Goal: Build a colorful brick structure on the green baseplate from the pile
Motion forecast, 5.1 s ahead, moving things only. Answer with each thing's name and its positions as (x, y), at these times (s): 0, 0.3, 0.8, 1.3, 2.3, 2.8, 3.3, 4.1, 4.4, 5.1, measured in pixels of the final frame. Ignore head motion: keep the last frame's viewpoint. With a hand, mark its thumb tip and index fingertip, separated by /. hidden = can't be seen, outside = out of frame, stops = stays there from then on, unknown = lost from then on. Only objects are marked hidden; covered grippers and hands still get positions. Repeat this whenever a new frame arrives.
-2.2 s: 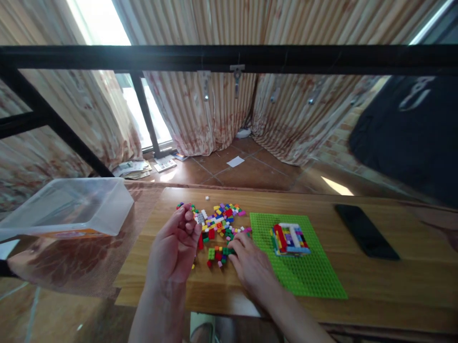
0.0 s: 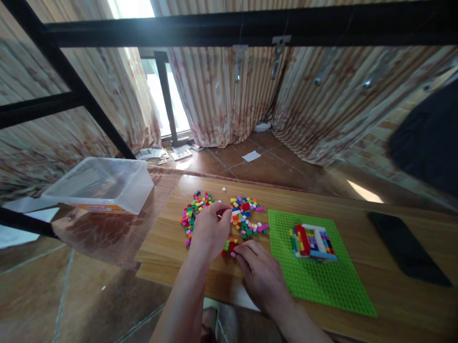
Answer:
left hand: (230, 212)/(236, 212) (240, 215)/(244, 214) (282, 227)/(288, 226) (297, 235)/(307, 221) (299, 240)/(303, 221) (299, 247)/(302, 220) (296, 245)/(301, 229) (245, 206)/(245, 195) (244, 207)/(244, 196) (250, 210)/(252, 200)
right hand: (238, 255)/(234, 254) (241, 252)/(234, 253) (323, 220)/(314, 216) (308, 223)/(299, 221) (308, 218)/(299, 221) (306, 219)/(299, 221) (309, 217)/(300, 220) (272, 251)/(263, 247) (272, 241)/(262, 238) (258, 236)/(254, 235)

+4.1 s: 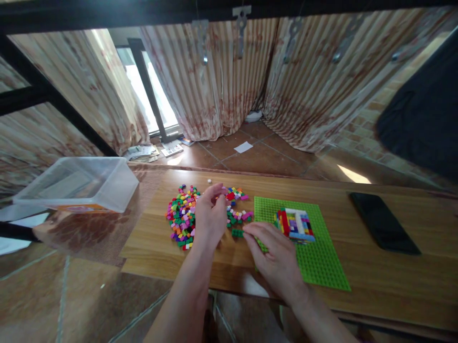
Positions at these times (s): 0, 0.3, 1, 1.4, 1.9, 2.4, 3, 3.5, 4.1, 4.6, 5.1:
left hand: (225, 196)/(225, 185) (224, 197)/(225, 186) (230, 199)/(232, 190) (244, 204)/(248, 200) (275, 229)/(278, 229) (282, 233)/(286, 240) (286, 228)/(287, 239) (287, 228)/(288, 239) (272, 212)/(271, 223) (225, 187)/(228, 199) (230, 191)/(230, 199)
right hand: (249, 237)/(241, 234) (253, 228)/(244, 226) (242, 224)/(238, 224) (273, 232)/(261, 226) (293, 237)/(284, 228) (294, 236)/(286, 227) (298, 236)/(290, 227) (298, 233)/(289, 221) (335, 231)/(331, 226) (249, 250)/(243, 245) (235, 239)/(230, 232)

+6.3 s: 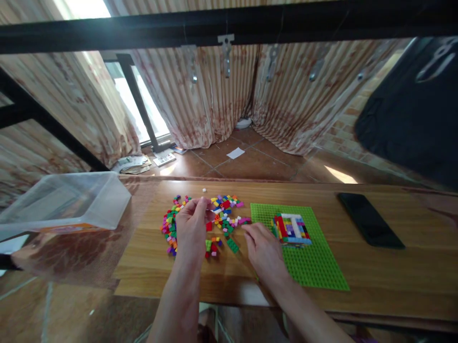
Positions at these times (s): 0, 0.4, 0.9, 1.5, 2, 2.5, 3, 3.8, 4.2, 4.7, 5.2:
small green brick: hidden hidden hidden (248, 224) (309, 214) (304, 215) (302, 215) (323, 214) (313, 215) hidden hidden
left hand: (209, 197)/(211, 205) (209, 198)/(210, 206) (215, 201)/(214, 206) (220, 200)/(218, 204) (276, 219)/(271, 215) (285, 225)/(283, 220) (287, 226)/(284, 220) (274, 221)/(276, 217) (235, 199)/(235, 198) (225, 202)/(225, 198) (224, 203)/(225, 199)
right hand: (248, 233)/(239, 230) (230, 236)/(221, 235) (229, 234)/(224, 237) (255, 226)/(248, 227) (310, 212)/(305, 210) (304, 214)/(300, 212) (303, 214)/(298, 212) (330, 205)/(326, 203) (323, 207)/(317, 205) (249, 234)/(241, 232) (244, 225)/(241, 227)

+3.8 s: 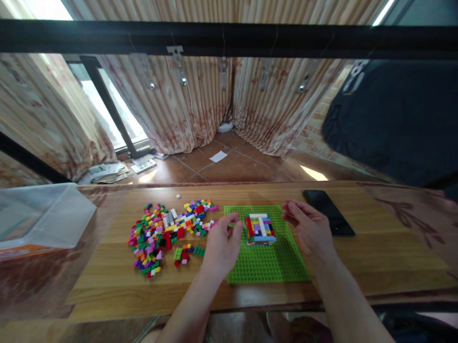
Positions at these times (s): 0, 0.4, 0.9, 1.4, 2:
small green brick: (284, 212) (273, 215) hidden hidden hidden
left hand: (240, 223)/(244, 219) (200, 206)/(202, 204) (191, 209)/(192, 205) stops
right hand: (288, 204)/(287, 202) (280, 206)/(276, 205) (217, 239)/(210, 238) (216, 230)/(214, 232) (225, 231)/(214, 228)

